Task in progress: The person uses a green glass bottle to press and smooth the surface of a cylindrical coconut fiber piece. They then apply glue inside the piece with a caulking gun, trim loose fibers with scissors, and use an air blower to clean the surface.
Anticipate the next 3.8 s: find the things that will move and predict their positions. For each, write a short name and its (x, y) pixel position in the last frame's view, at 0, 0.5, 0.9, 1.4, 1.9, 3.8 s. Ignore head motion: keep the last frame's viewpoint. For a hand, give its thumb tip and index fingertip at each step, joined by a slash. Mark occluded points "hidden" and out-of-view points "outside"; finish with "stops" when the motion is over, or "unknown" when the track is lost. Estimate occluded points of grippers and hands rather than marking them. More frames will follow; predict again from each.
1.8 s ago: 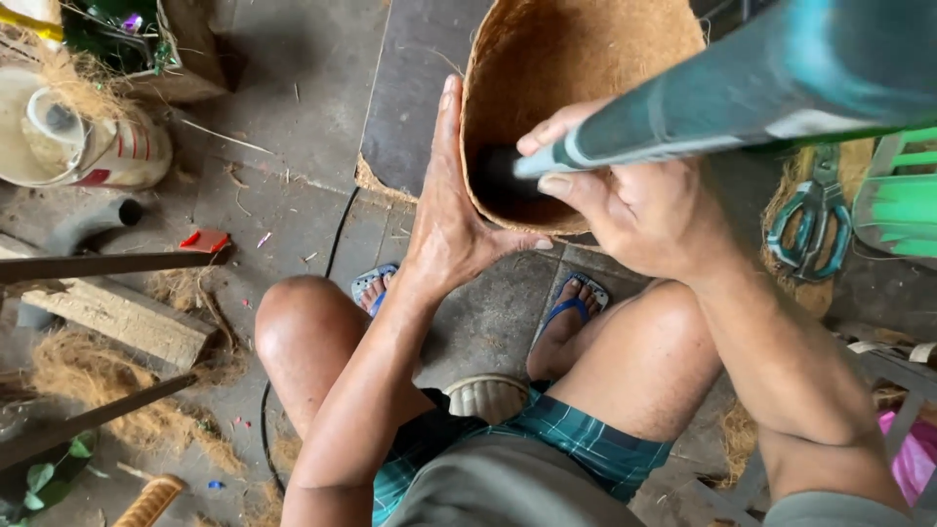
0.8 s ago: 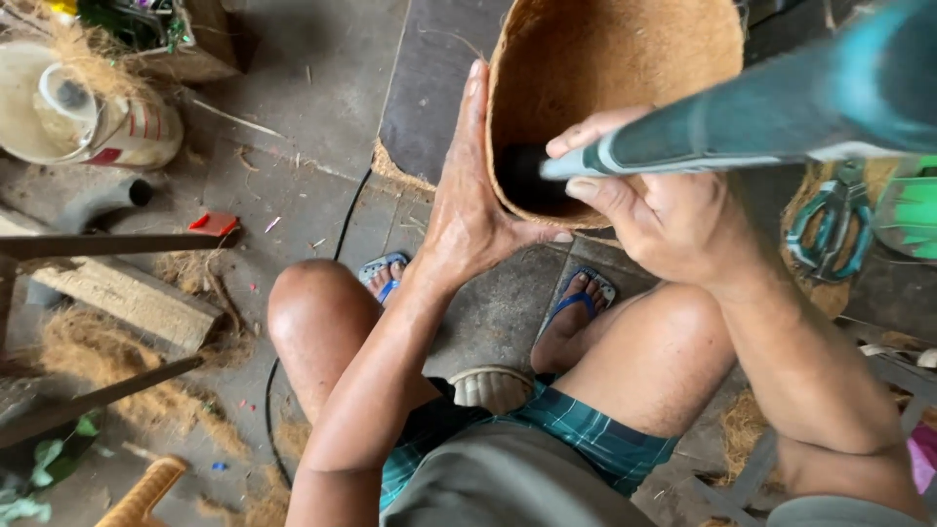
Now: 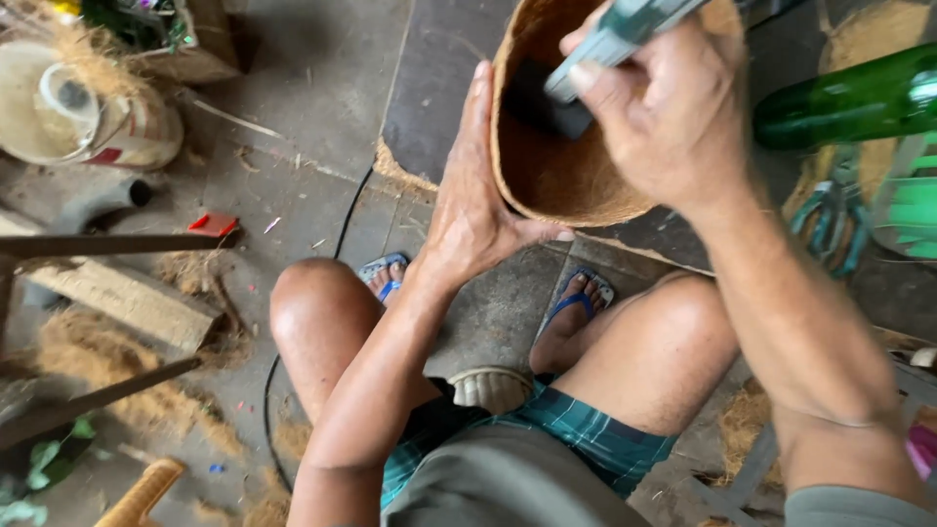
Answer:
coconut fiber pot: (600, 102) (611, 90) (608, 86) (607, 88) (569, 119) (616, 171)
rubber mallet with teal-grey handle: (600, 51) (689, 160) (684, 122) (717, 81) (645, 44) outside
left hand: (577, 236)/(479, 79) (577, 233)/(474, 79) (570, 226)/(471, 114) (556, 193)/(453, 93) (450, 109)/(472, 32) (573, 243)/(548, 248)
right hand: (575, 60)/(586, 37) (591, 185)/(590, 142) (592, 167)/(580, 139) (680, 99)/(669, 70) (598, 69)/(611, 28) outside

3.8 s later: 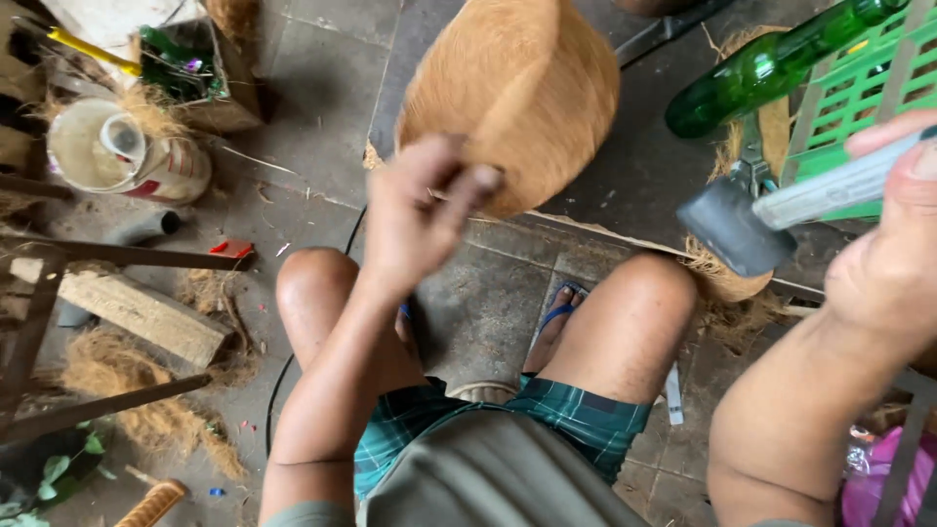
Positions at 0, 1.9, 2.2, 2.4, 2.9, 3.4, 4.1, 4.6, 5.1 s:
coconut fiber pot: (508, 105) (443, 137) (434, 147) (432, 147) (491, 174) (482, 165) (443, 168) (447, 171) (472, 175)
rubber mallet with teal-grey handle: (813, 198) (640, 155) stops
green glass bottle: (769, 66) hidden (759, 105) (756, 134) (571, 103) (641, 111) (590, 166) (549, 152) (641, 121)
left hand: (494, 172)/(479, 181) (391, 183)/(403, 146) (416, 186)/(402, 133) (381, 164)/(405, 127) (419, 165)/(451, 150) (380, 177)/(432, 138) (371, 184)/(419, 160) (393, 190)/(433, 158) (349, 202)/(400, 156)

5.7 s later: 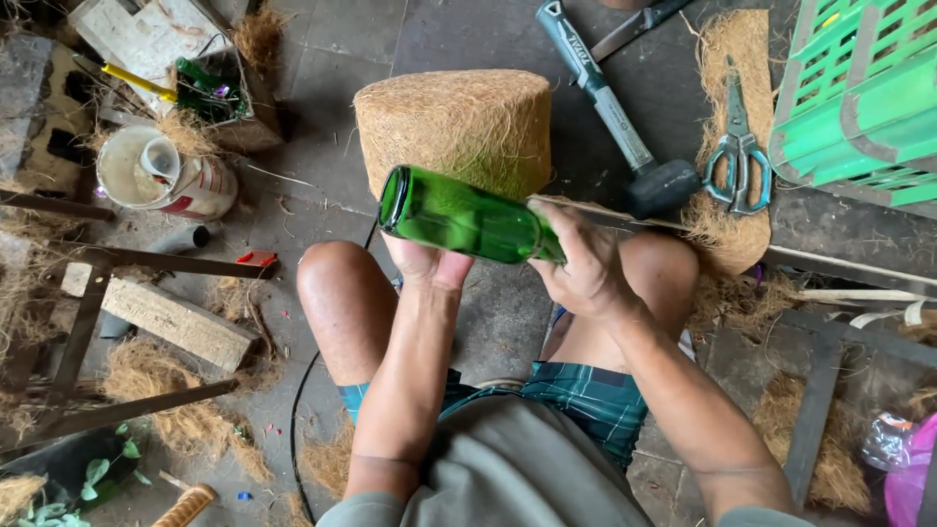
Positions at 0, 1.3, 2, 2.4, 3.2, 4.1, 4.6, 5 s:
coconut fiber pot: (454, 132) (444, 139) (464, 142) (468, 130) (473, 139) (498, 142) (502, 138) (510, 141)
green glass bottle: (468, 217) (515, 124) (712, 50) (615, 100) (574, 124) (683, 63) (643, 55) (666, 95)
left hand: (407, 169)/(428, 143) (419, 172)/(442, 149) (403, 179)/(420, 148) (389, 155)/(418, 122) (391, 153)/(431, 123) (491, 190)/(466, 166) (492, 184)/(468, 187) (518, 183)/(510, 177)
right hand: (526, 241)/(538, 205) (515, 221)/(537, 190) (732, 88)/(789, 50) (657, 199)/(710, 128) (607, 229)/(635, 165) (678, 124)/(730, 78) (666, 105)/(699, 73) (548, 201)/(547, 175)

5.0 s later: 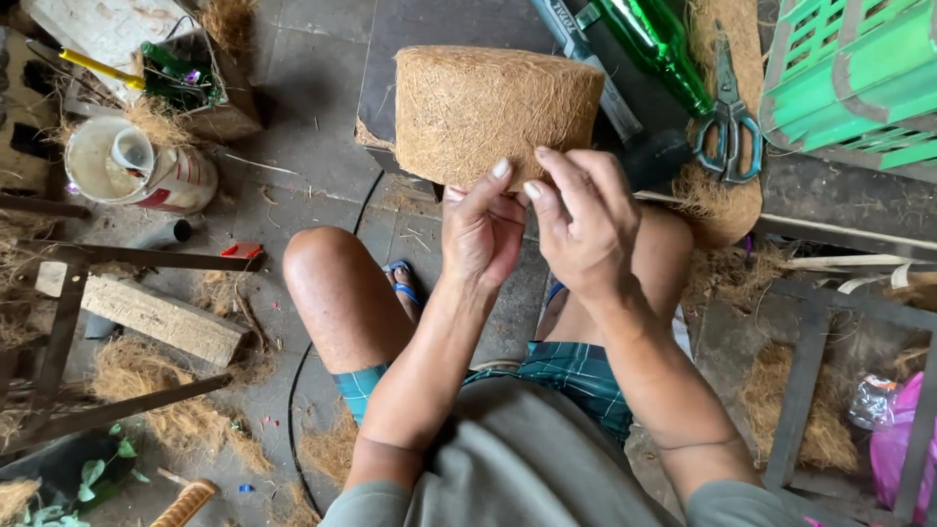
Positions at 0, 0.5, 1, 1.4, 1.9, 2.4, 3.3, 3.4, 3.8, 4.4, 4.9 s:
coconut fiber pot: (498, 114) (493, 118) (509, 119) (520, 118) (519, 117) (505, 119) (494, 113) (495, 114) (501, 117) stops
teal-handled scissors: (728, 111) (728, 111) (728, 111) (728, 111) (728, 111) (728, 111) (765, 124) (768, 134) (659, 163) (650, 158) (700, 138)
left hand: (508, 158)/(499, 152) (505, 162)/(507, 172) (545, 153)/(530, 148) (563, 164)/(537, 144) (554, 169)/(525, 139) (515, 166)/(477, 130) (474, 155)/(477, 148) (479, 154)/(482, 147) (487, 158)/(488, 141) (500, 158)/(498, 156) (485, 159)/(486, 142)
right hand: (539, 175)/(538, 148) (523, 199)/(508, 175) (564, 157)/(560, 152) (582, 157)/(573, 163) (623, 145)/(614, 141) (712, 137)/(708, 122) (769, 172)/(803, 131) (768, 190)/(813, 127) (699, 186)/(713, 139) (679, 189)/(689, 136) (711, 175)/(737, 128)

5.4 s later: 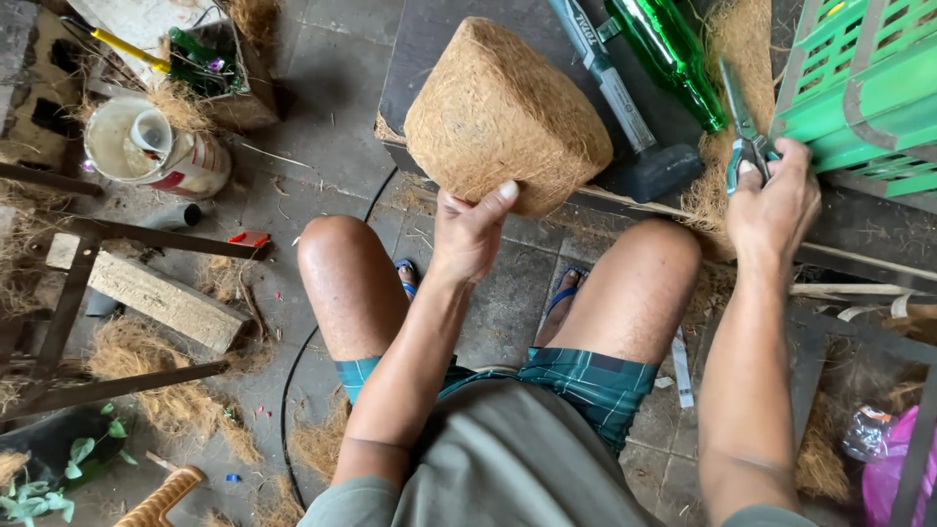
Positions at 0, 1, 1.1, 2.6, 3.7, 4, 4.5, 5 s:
coconut fiber pot: (507, 117) (499, 143) (476, 143) (488, 142) (504, 155) (516, 129) (473, 133) (483, 110)
green glass bottle: (668, 51) (661, 35) (646, 33) (556, 96) (546, 100) (653, 95) (748, 98) (530, 190)
teal-handled scissors: (745, 135) (753, 155) stops
left hand: (514, 190)/(507, 166) (414, 172)/(458, 137) (442, 176)/(455, 141) (509, 193)/(497, 151) (576, 184)/(566, 216) (559, 180)/(560, 174) (449, 159)/(473, 133) (422, 159)/(466, 141)
right hand: (749, 171)/(778, 142) (673, 75)/(723, 3) (660, 86)/(709, 22) (579, 151)/(640, 105) (610, 129)/(633, 119) (620, 142)/(658, 112) (679, 183)/(692, 167) (568, 231)/(569, 214)

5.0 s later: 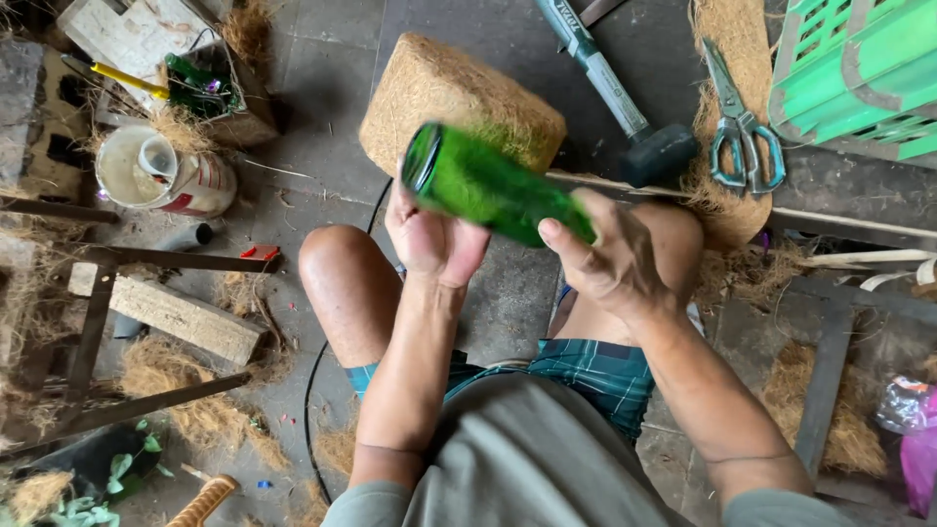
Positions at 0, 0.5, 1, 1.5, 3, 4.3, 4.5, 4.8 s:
coconut fiber pot: (461, 105) (469, 110) (466, 155) (476, 162) (457, 57) outside outside outside
green glass bottle: (495, 186) (521, 157) (673, 137) (624, 113) (621, 18) outside outside outside
left hand: (404, 161)/(445, 139) (405, 156)/(439, 122) (418, 227)/(446, 198) (435, 242)/(463, 210) (426, 158)/(388, 112) (447, 76)/outside (409, 42)/outside outside
right hand: (561, 219)/(557, 203) (560, 223)/(586, 185) (586, 223)/(598, 216) (572, 195)/(596, 172) (579, 81)/(596, 39) outside outside outside

